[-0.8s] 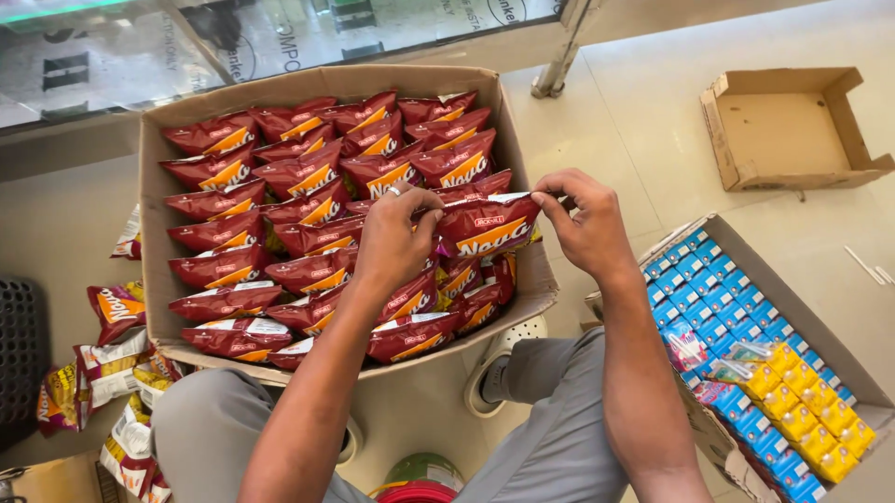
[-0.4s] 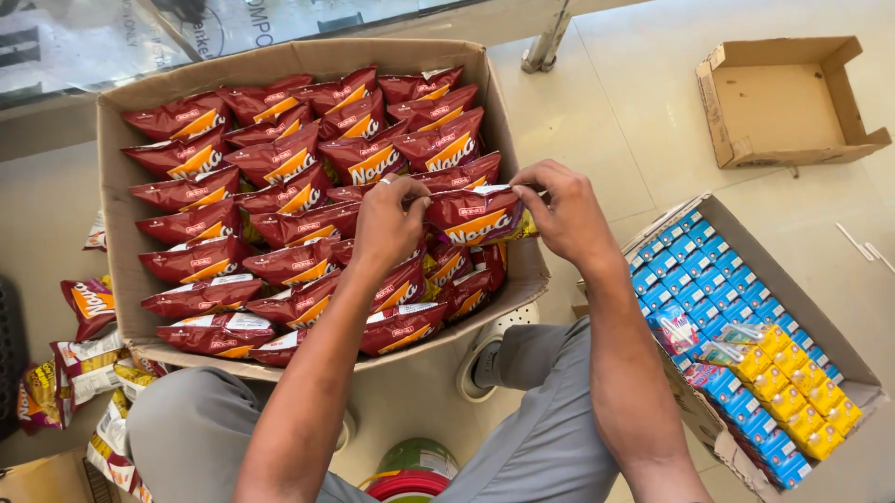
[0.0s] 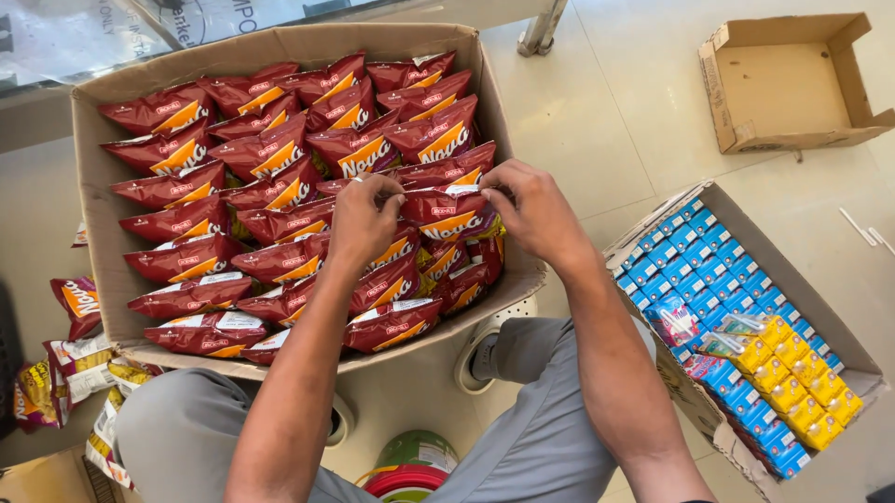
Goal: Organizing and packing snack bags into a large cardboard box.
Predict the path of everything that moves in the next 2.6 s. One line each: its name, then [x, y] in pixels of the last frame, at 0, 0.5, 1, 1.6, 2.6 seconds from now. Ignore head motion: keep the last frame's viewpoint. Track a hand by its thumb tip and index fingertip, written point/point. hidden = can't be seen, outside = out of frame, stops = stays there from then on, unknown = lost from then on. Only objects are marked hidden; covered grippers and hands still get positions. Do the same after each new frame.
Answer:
left hand: [399, 197]/[397, 192] [406, 201]/[406, 197] [421, 202]/[420, 199] stops

